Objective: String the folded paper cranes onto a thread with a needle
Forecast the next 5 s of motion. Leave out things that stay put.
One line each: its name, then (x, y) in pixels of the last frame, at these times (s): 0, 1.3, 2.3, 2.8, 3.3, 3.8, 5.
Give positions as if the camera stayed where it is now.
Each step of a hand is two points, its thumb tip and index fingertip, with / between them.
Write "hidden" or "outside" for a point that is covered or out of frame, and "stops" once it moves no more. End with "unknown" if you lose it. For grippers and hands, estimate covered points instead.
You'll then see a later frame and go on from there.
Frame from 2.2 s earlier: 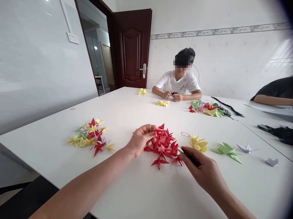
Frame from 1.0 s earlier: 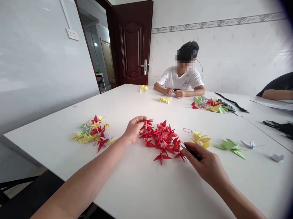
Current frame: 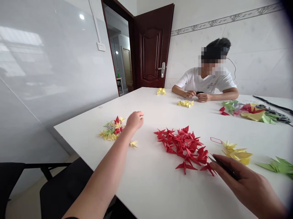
black thread snips: (224, 167) (224, 171) (222, 171) (221, 170) (221, 172) (220, 171) (226, 173)
yellow paper crane: hidden (189, 140) (198, 152) (199, 154) (199, 155) (199, 154) (203, 158)
left hand: (144, 122)/(146, 118) (185, 140)/(190, 133) (194, 149)/(197, 143) (198, 154)/(200, 147) (198, 154)/(199, 146) (198, 153)/(199, 146) (204, 156)/(204, 146)
right hand: (212, 167)/(213, 159) (212, 166)/(208, 159) (210, 167)/(206, 160) (210, 166)/(206, 160) (211, 166)/(206, 162) (211, 166)/(204, 161) (210, 164)/(209, 169)

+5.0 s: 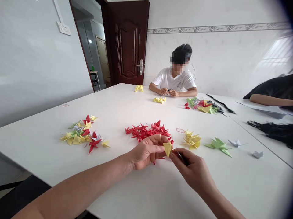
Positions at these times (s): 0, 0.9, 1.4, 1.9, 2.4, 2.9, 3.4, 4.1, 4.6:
black thread snips: (182, 158) (208, 145) (207, 145) (207, 146) (206, 146) (205, 146) (206, 144) (187, 150) (187, 153)
yellow paper crane: (168, 148) (193, 138) (178, 149) (178, 149) (178, 149) (178, 149) (178, 149) hidden hidden
yellow paper crane: (106, 144) (106, 144) (106, 144) (106, 144) (106, 144) (106, 144) (106, 144) (169, 135) (174, 142)
left hand: (166, 147)/(167, 138) (124, 120)/(126, 117) (122, 126)/(125, 123) (110, 146)/(115, 137) (126, 143)/(131, 139) (113, 148)/(115, 137) (116, 149)/(120, 145) (166, 135)/(166, 125) (170, 139)/(170, 128)
right hand: (171, 153)/(172, 157) (198, 141)/(201, 147) unknown

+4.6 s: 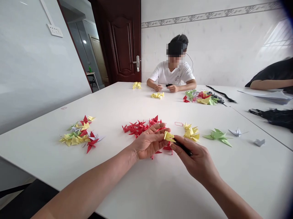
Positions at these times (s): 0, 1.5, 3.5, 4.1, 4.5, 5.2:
black thread snips: (183, 147) (194, 143) (212, 138) (208, 132) (191, 147) (187, 150)
yellow paper crane: (169, 137) (175, 143) (191, 139) (191, 139) hidden hidden
yellow paper crane: (91, 119) (91, 119) hidden (173, 131) (167, 138) (169, 144)
left hand: (165, 134)/(165, 123) (172, 141)/(168, 131) (103, 117)/(101, 117) (163, 136)/(168, 138) (159, 142)/(162, 144) (164, 150)/(167, 153)
right hand: (174, 145)/(169, 137) (178, 141)/(178, 142) (201, 133)/(201, 133) (198, 131)/(199, 127) (177, 141)/(176, 137) (175, 145)/(174, 142)

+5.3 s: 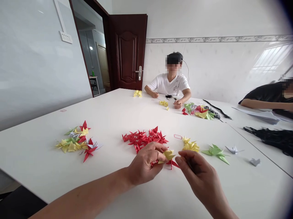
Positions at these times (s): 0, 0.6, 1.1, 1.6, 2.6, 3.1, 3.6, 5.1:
black thread snips: (190, 165) (190, 160) (189, 160) (185, 168) (188, 166) (186, 162) (180, 164) (183, 164)
yellow paper crane: (168, 155) (167, 155) (166, 154) (166, 153) (164, 155) (163, 151) (164, 156) (164, 157)
left hand: (164, 162)/(167, 165) (165, 162)/(167, 165) (165, 161)/(168, 162) (168, 165)/(169, 163) (163, 160)/(168, 153) (160, 156)/(165, 146) (162, 160)/(169, 150) (164, 165)/(168, 149)
right hand: (177, 158)/(178, 157) (180, 159)/(180, 146) (181, 159)/(180, 144) (174, 165)/(173, 153) (174, 162)/(175, 155) (177, 158)/(175, 149) (172, 163)/(168, 152) (175, 160)/(173, 152)

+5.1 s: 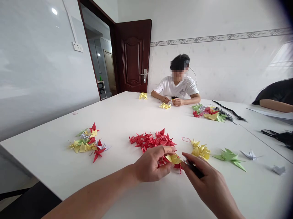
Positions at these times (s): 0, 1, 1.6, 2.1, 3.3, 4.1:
right hand: (184, 163)/(182, 155) (183, 163)/(180, 163) stops

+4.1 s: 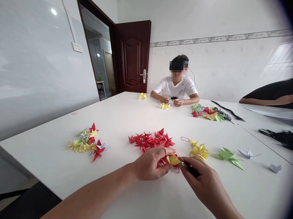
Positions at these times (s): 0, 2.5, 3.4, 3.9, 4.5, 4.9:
black thread snips: (190, 168) (191, 165) (194, 160) (187, 168) (178, 170) (181, 169)
yellow paper crane: (173, 160) (160, 150) stops
red paper crane: hidden hidden (118, 110) (158, 152) (165, 160) (165, 157)
left hand: (171, 167)/(177, 153) (95, 125)/(94, 124) (120, 116)/(120, 111) (161, 154)/(163, 144) (164, 163)/(172, 153) (164, 160)/(169, 151)
right hand: (181, 165)/(178, 163) (184, 159)/(181, 157) (186, 157)/(184, 152) (178, 164)/(174, 154) (174, 168)/(169, 166) (176, 166)/(171, 165)

